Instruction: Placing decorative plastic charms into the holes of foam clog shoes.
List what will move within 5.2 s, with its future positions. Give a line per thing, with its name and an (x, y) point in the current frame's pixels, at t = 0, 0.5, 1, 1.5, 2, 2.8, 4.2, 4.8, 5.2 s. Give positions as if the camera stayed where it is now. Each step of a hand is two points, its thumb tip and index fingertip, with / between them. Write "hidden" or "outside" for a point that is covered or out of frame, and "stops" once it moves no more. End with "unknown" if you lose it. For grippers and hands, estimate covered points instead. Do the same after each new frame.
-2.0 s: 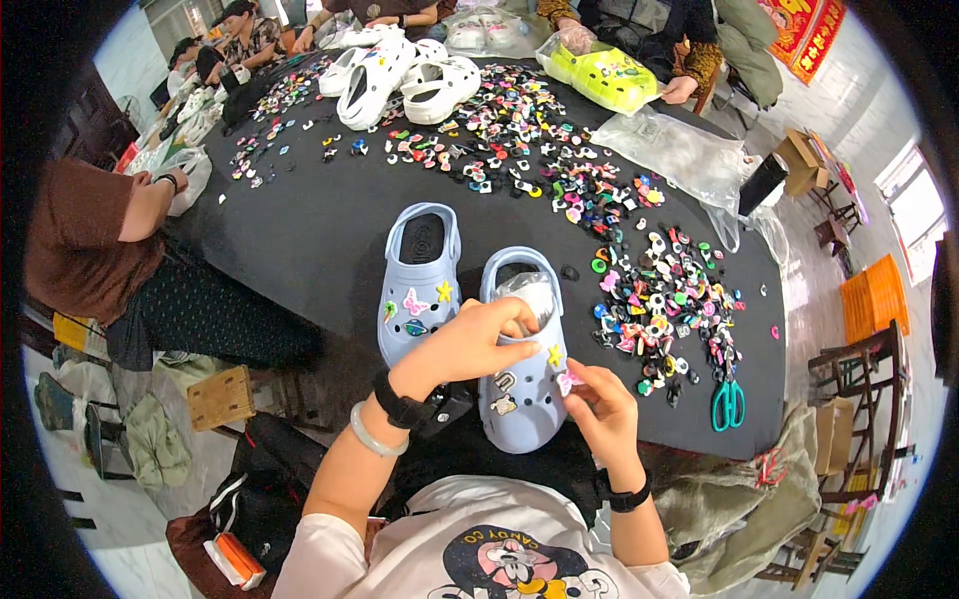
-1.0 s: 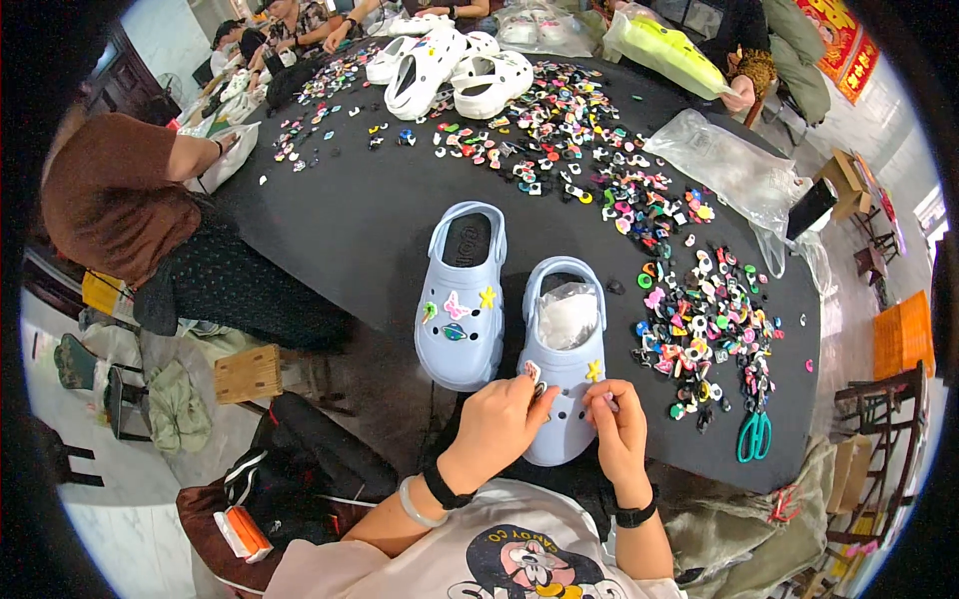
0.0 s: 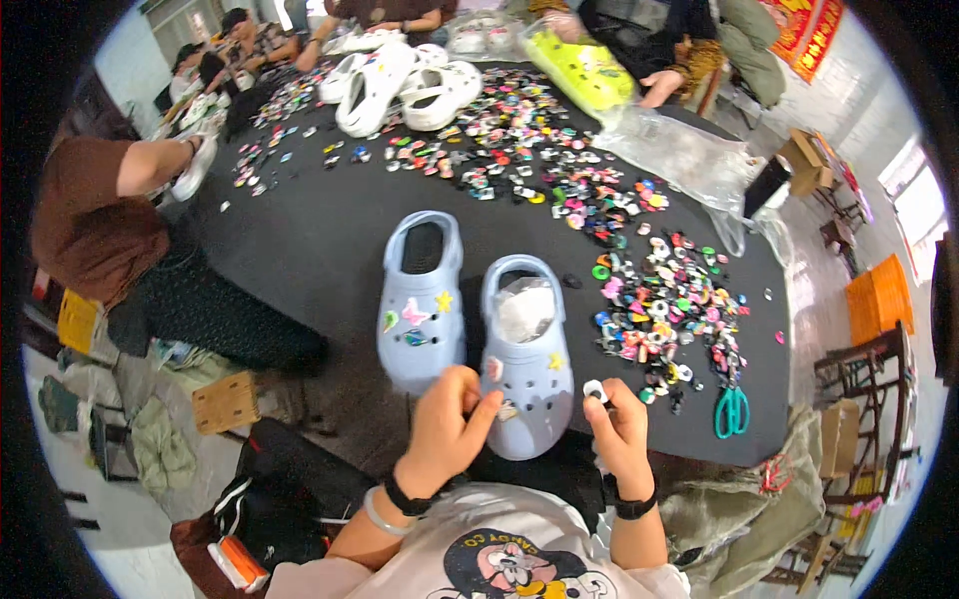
pink butterfly charm: hidden hidden hidden hidden hidden hidden (620, 373) (532, 376) (526, 378)
white cartoon figure charm: (508, 410) (508, 410) (508, 410) (508, 410) (493, 401) (527, 442) hidden hidden hidden
pink and white round charm: (494, 368) (487, 382) (479, 395) (536, 454) hidden hidden hidden hidden hidden
left hand: (498, 396)/(477, 395) (478, 363)/(471, 377) (471, 386)/(474, 408) (524, 447)/(515, 447) (498, 409)/(484, 402) (542, 452)/(525, 431) (529, 429)/(516, 407) (503, 381)/(518, 343) (507, 374)/(518, 343)
right hand: (577, 406)/(583, 409) (614, 398)/(630, 374) (532, 450)/(549, 409) (548, 460)/(548, 452) (611, 397)/(596, 391) (542, 450)/(538, 440) (621, 373)/(619, 362) (540, 382)/(545, 374) (524, 386)/(549, 359)

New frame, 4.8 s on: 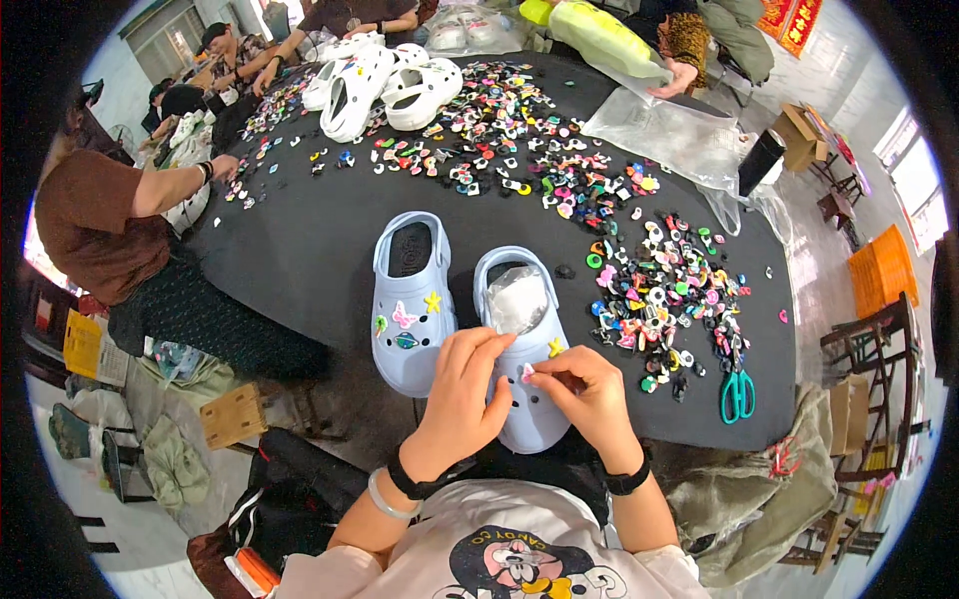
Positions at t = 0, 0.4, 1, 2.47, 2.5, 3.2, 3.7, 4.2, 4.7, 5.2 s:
light blue clog with plastic stuffing: (521, 349) (523, 349) (520, 347) (513, 351) (516, 350) (524, 328) (519, 338) (518, 342) stops
left hand: (499, 379)/(511, 340) (503, 371)/(512, 339) (495, 371)/(500, 337) (493, 421)/(478, 407) (494, 422)/(480, 410) (526, 413)/(520, 400) (516, 422)/(507, 412) (530, 408)/(508, 366) (528, 410)/(502, 368) (529, 416)/(504, 374)
right hand: (537, 377)/(542, 369) (522, 383)/(545, 353) (511, 375)/(541, 335) (727, 317)/(732, 302) (728, 315)/(733, 299) (697, 289)/(705, 262) (676, 307)/(668, 286) (659, 304)/(654, 276) (634, 232)/(631, 215) (582, 205)/(586, 195)

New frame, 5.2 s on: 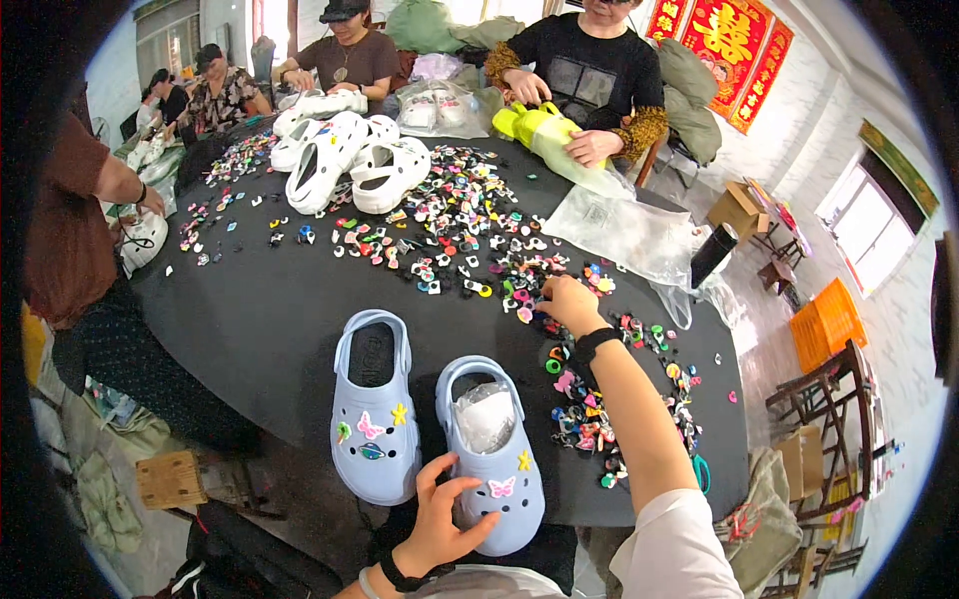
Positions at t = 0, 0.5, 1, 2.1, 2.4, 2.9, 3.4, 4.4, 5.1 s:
blue planet charm: hidden (562, 372) (518, 519) (502, 509) stops
left hand: (495, 518)/(471, 480) (488, 522)/(466, 486) (477, 527)/(461, 494) (499, 517)/(451, 490) (505, 515)/(461, 490) (467, 511)/(450, 478) (477, 533)/(444, 488) (475, 530)/(438, 487) (472, 530)/(436, 486)
right hand: (542, 306)/(546, 295) (574, 368)/(568, 362) (529, 527)/(532, 519) (509, 521)/(522, 510) (511, 522)/(535, 475) (563, 484)/(563, 463) (575, 528)/(575, 516) (650, 440)/(653, 416) (645, 443)/(651, 413)

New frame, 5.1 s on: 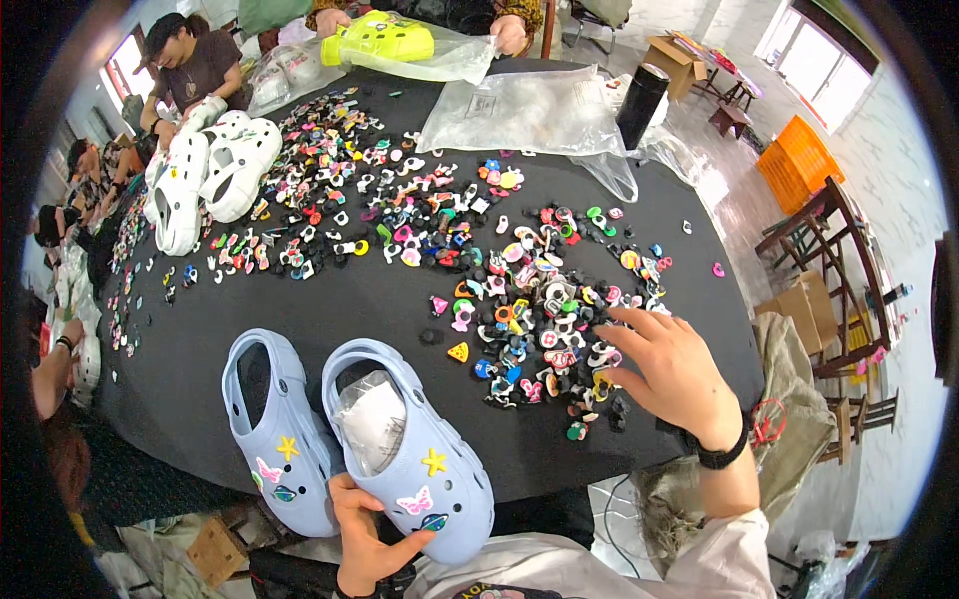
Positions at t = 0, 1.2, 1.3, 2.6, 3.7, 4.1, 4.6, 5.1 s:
yellow and teal charm: hidden hidden hidden hidden (436, 516) (427, 507) (419, 505) (421, 501)
left hand: (432, 532)/(371, 501) (438, 530)/(378, 499) (438, 531)/(378, 499) (440, 528)/(382, 498) (418, 530)/(389, 495) (431, 513)/(400, 503) (428, 510)/(397, 497) (434, 508)/(390, 487)
right hand: (614, 374)/(610, 334) (539, 386)/(532, 372) (540, 388)/(534, 374) (560, 275)/(543, 250) (455, 531)/(448, 517) (442, 528)/(426, 519) (446, 525)/(441, 513) (470, 513)/(475, 496)

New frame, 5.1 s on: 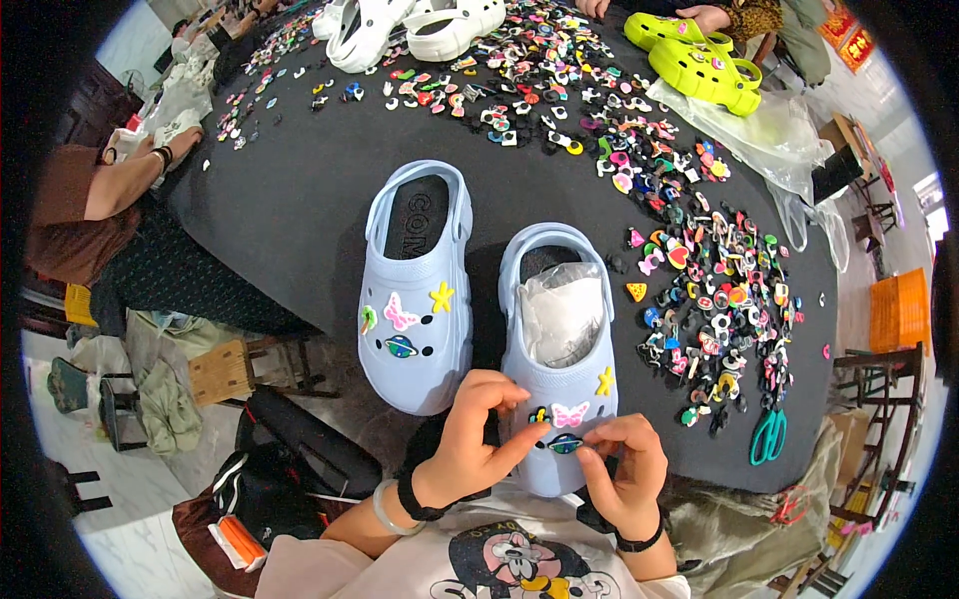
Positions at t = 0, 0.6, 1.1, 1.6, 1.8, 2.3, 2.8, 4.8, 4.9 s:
pink butterfly charm: (569, 415) (569, 415) (569, 415) (569, 415) (569, 415) (567, 414) (568, 413) (537, 343) (537, 343)
yellow and teal charm: (539, 416) (545, 412) (543, 415) (544, 417) (543, 414) (543, 416) (539, 417) (504, 344) (504, 344)
left hand: (543, 429)/(520, 389) (540, 426)/(503, 359) (541, 420)/(509, 358) (538, 427)/(511, 359) (529, 425)/(500, 356) (531, 421)/(501, 360) (530, 420)/(501, 356) (418, 437)/(400, 418) (397, 422)/(345, 377)
right hand: (577, 449)/(599, 434) (577, 446)/(602, 430) (583, 442)/(611, 425) (575, 451)/(610, 422) (570, 454)/(606, 424) (570, 435)/(580, 407) (571, 436)/(590, 412) (590, 452)/(623, 407) (578, 480)/(627, 407)

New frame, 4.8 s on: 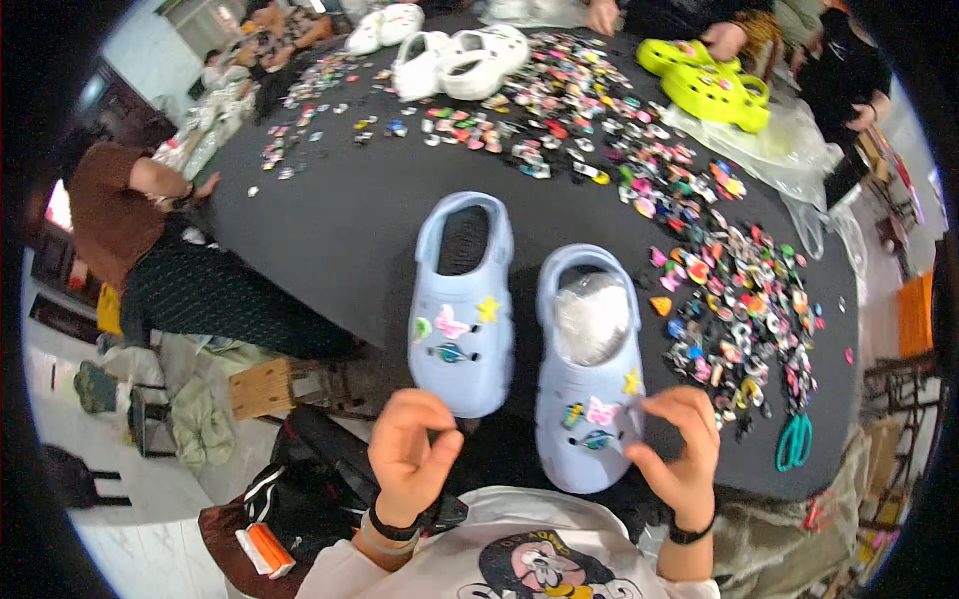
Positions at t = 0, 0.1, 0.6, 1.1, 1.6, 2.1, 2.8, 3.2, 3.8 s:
light blue clog with black insole: (460, 305) (460, 305) (455, 305) (449, 323) (462, 331) (407, 326) (278, 173) (280, 173) hidden
light blue clog with plastic stuffing: (589, 368) (589, 368) (562, 321) (558, 325) (561, 328) (506, 289) (319, 215) (306, 210) hidden
left hand: (461, 437)/(445, 419) (441, 424)/(396, 381) (477, 421)/(396, 329) (463, 299)/(500, 243) (513, 324)/(553, 293) (430, 261)/(433, 259) (279, 180)/(290, 173) (275, 189)/(284, 179) (453, 286)/(422, 241)
right hand: (618, 453)/(647, 409) (608, 482)/(652, 410) (556, 443)/(608, 369) (610, 461)/(661, 408) (634, 457)/(672, 412) (647, 455)/(685, 412) (650, 450)/(690, 406) (764, 473)/(802, 451) (771, 548)/(775, 546)

